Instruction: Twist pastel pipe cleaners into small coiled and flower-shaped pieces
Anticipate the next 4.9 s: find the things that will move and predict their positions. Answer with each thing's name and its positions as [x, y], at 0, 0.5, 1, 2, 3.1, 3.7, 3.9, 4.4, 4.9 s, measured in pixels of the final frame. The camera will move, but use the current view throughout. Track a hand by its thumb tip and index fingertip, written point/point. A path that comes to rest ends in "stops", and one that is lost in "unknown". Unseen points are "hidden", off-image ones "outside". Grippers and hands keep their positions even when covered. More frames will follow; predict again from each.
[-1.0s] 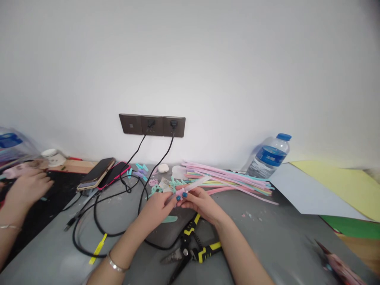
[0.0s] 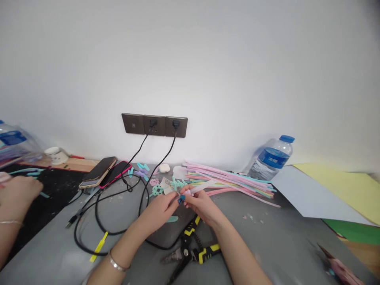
pink coiled pipe cleaner: [185, 192] [211, 175] [187, 187] [181, 191] [177, 192] [175, 195] stops
translucent white stick: [197, 188] [173, 180] hidden hidden hidden hidden hidden hidden hidden
left hand: [179, 200]/[179, 208] [161, 190]/[162, 194] [164, 185]/[167, 182] [177, 194]/[176, 192] [178, 197]/[173, 191] [178, 197]/[180, 194] [178, 199]/[180, 197] stops
right hand: [180, 195]/[182, 193] [207, 176]/[206, 173] [188, 191]/[183, 179] [180, 195]/[172, 185] [181, 192]/[180, 190] [181, 194]/[180, 194] [180, 198]/[180, 196] [182, 198]/[185, 199] [182, 191]/[185, 196]

